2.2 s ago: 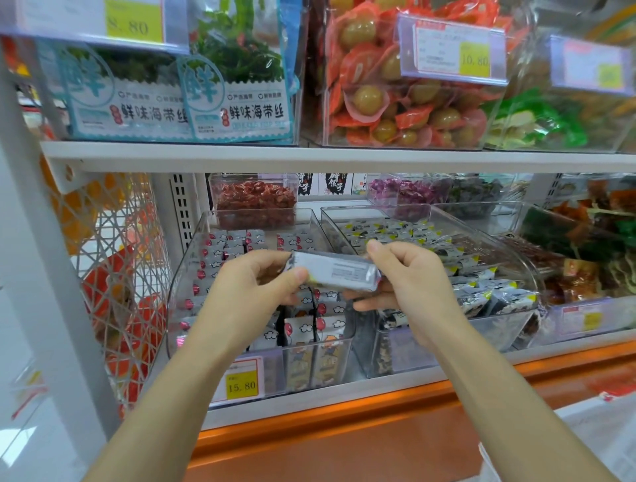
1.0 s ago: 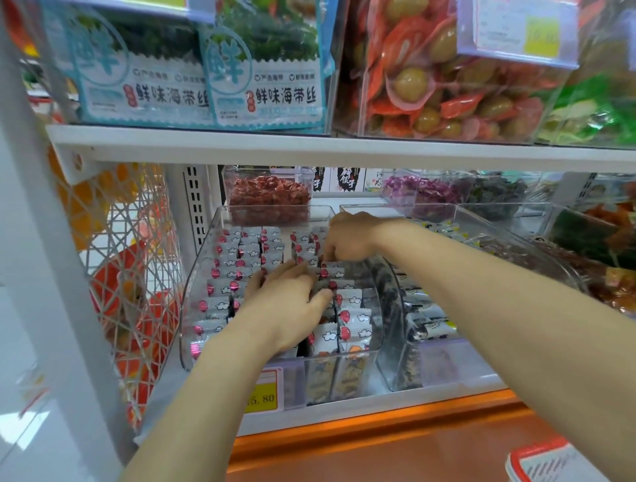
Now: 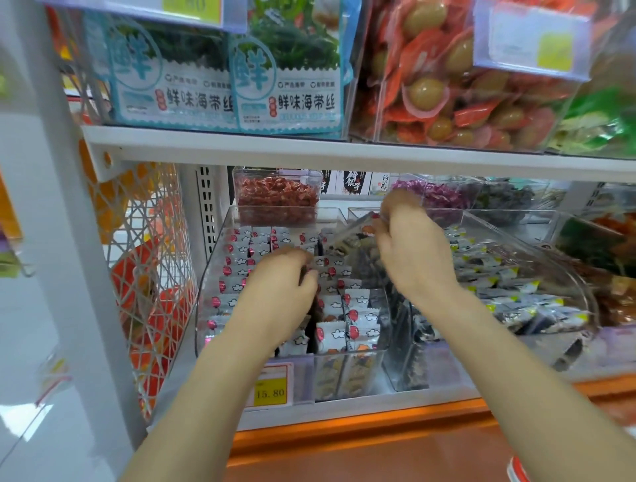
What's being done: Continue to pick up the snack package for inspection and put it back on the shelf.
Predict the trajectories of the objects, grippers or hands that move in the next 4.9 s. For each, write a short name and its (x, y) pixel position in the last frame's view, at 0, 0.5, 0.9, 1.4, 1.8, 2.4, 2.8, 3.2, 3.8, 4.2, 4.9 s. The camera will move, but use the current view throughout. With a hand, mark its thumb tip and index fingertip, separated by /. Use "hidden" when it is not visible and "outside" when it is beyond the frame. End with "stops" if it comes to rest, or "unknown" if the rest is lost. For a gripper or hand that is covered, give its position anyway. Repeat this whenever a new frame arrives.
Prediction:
small silver cartoon snack bar: (350, 237) (370, 272) (365, 261) (367, 267) (371, 265) (375, 279) (377, 281) (378, 292) (370, 298) (379, 300) (359, 267)
left hand: (313, 259)/(312, 254) (320, 266)/(334, 264) (309, 256)/(316, 263) (314, 270)/(324, 259) (322, 280)/(339, 251) (348, 278)/(355, 242) (349, 277)/(356, 249) (359, 285)/(355, 274) (349, 274)/(342, 296) (346, 279)/(354, 269) (330, 251)/(317, 232)
right hand: (383, 213)/(384, 212) (410, 254)/(411, 264) (417, 250)/(405, 261) (417, 270)/(415, 255) (413, 263)/(416, 260) (409, 262)/(401, 258) (404, 266)/(400, 266) (407, 262)/(397, 272) (398, 266)/(387, 279) (405, 278)/(406, 303) (382, 265)/(381, 246)

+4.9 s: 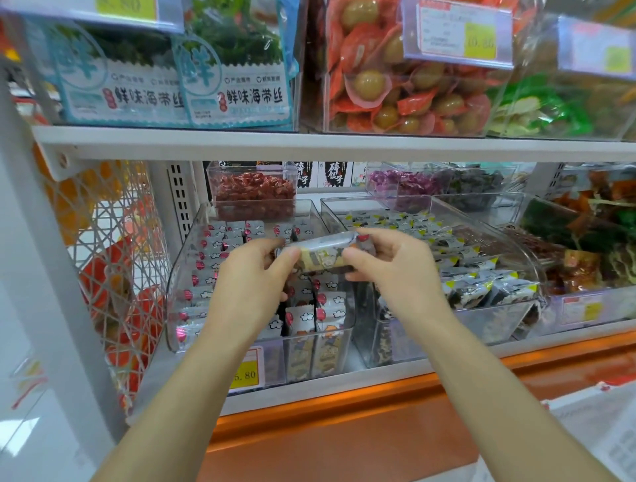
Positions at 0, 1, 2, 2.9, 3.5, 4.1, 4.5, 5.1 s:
small silver cartoon snack bar: hidden hidden (321, 217) (329, 250) (319, 250) (328, 259) (336, 271) (327, 278)
left hand: (294, 239)/(283, 222) (309, 273)/(298, 266) (274, 245)/(275, 235) (274, 246)/(280, 248) (266, 246)/(278, 238) (298, 256)/(302, 228) (311, 259)/(309, 256) (298, 252)/(292, 279)
right hand: (344, 250)/(344, 232) (311, 222)/(297, 231) (352, 201)/(355, 202) (376, 234)/(370, 247) (364, 237)/(366, 245) (358, 249)/(354, 241) (358, 243)/(361, 262) (352, 251)/(351, 265)

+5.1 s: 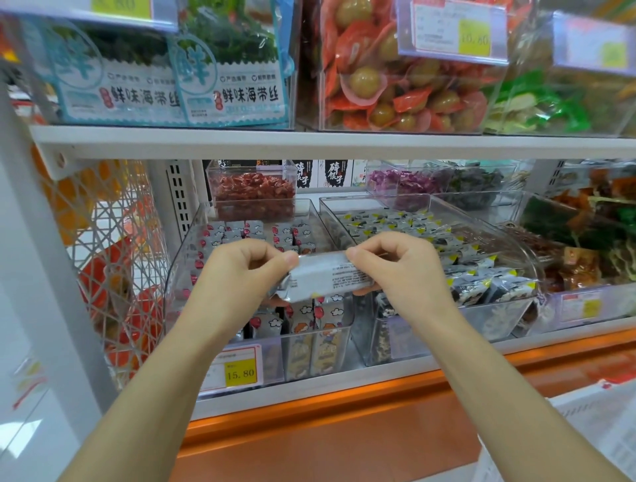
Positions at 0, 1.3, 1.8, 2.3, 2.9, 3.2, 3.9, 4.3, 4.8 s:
small silver cartoon snack bar: (324, 276) (362, 214) (304, 224) hidden hidden hidden hidden hidden hidden
small silver cartoon snack bar: hidden hidden hidden hidden (301, 215) (316, 231) (321, 248) (325, 256) (333, 271)
left hand: (295, 250)/(290, 277) (317, 240)/(314, 246) (316, 255)/(318, 253) (306, 262)/(301, 264) (281, 245)/(288, 234) (272, 233)/(267, 216) (268, 244)/(278, 243) (285, 253)/(292, 228) (309, 262)/(309, 254)
right hand: (349, 249)/(348, 263) (378, 199)/(382, 208) (293, 221)/(305, 209) (303, 212)/(300, 215) (308, 193)/(313, 189) (349, 210)/(364, 220) (368, 238)/(359, 228) (358, 255)/(352, 237) (360, 244)/(359, 260)

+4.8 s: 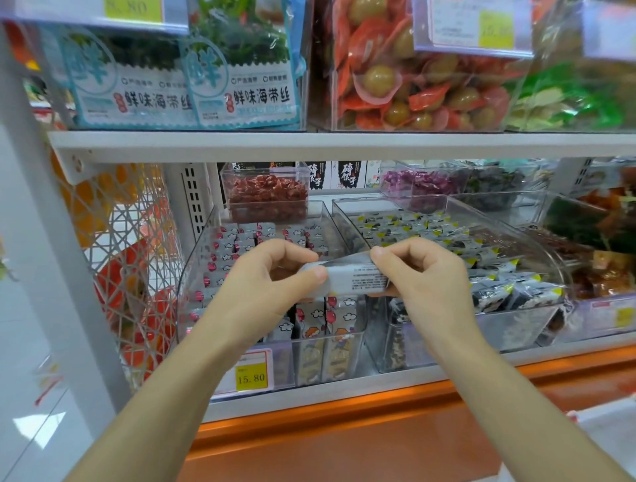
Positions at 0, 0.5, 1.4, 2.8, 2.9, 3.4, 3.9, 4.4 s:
small silver cartoon snack bar: (345, 275) (342, 273) (373, 211) hidden hidden hidden hidden hidden
small silver cartoon snack bar: hidden hidden hidden hidden hidden (333, 220) (331, 254) (328, 245)
left hand: (321, 265)/(321, 257) (313, 250)/(321, 264) (327, 237)/(318, 235) (311, 251)/(307, 247) (311, 251)/(307, 247) (305, 232)/(301, 210) (296, 257)/(303, 252) (275, 235)/(284, 247)
right hand: (373, 247)/(372, 264) (373, 247)/(370, 265) (378, 205)/(388, 206) (308, 209)/(308, 213) (312, 209)/(313, 209) (362, 189)/(364, 195) (370, 238)/(366, 235) (373, 229)/(379, 245)

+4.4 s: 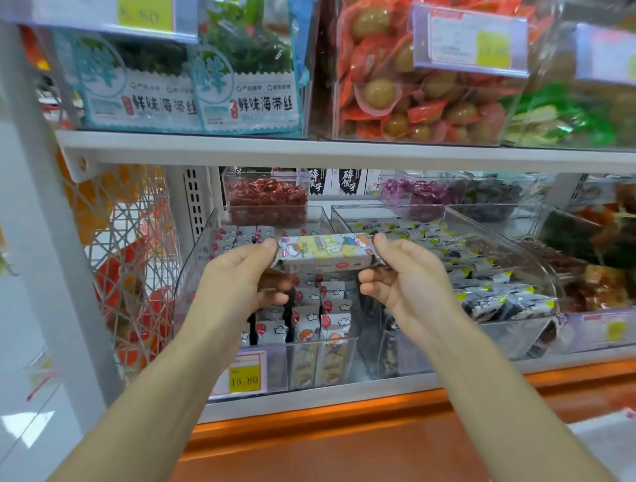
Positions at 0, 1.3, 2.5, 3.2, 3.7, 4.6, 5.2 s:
small silver cartoon snack bar: (325, 250) (334, 272) (327, 280) (316, 251) (355, 207) (320, 201) hidden
left hand: (274, 239)/(282, 251) (307, 273)/(310, 262) (314, 288)/(320, 253) (295, 252)/(293, 227) (317, 241)/(308, 247) (324, 247)/(316, 245) (309, 252)/(303, 238)
right hand: (370, 236)/(375, 251) (364, 245)/(365, 265) (352, 253)/(345, 267) (333, 262)/(334, 223) (368, 191)/(382, 193) (319, 194)/(321, 184) (321, 215)/(306, 217)

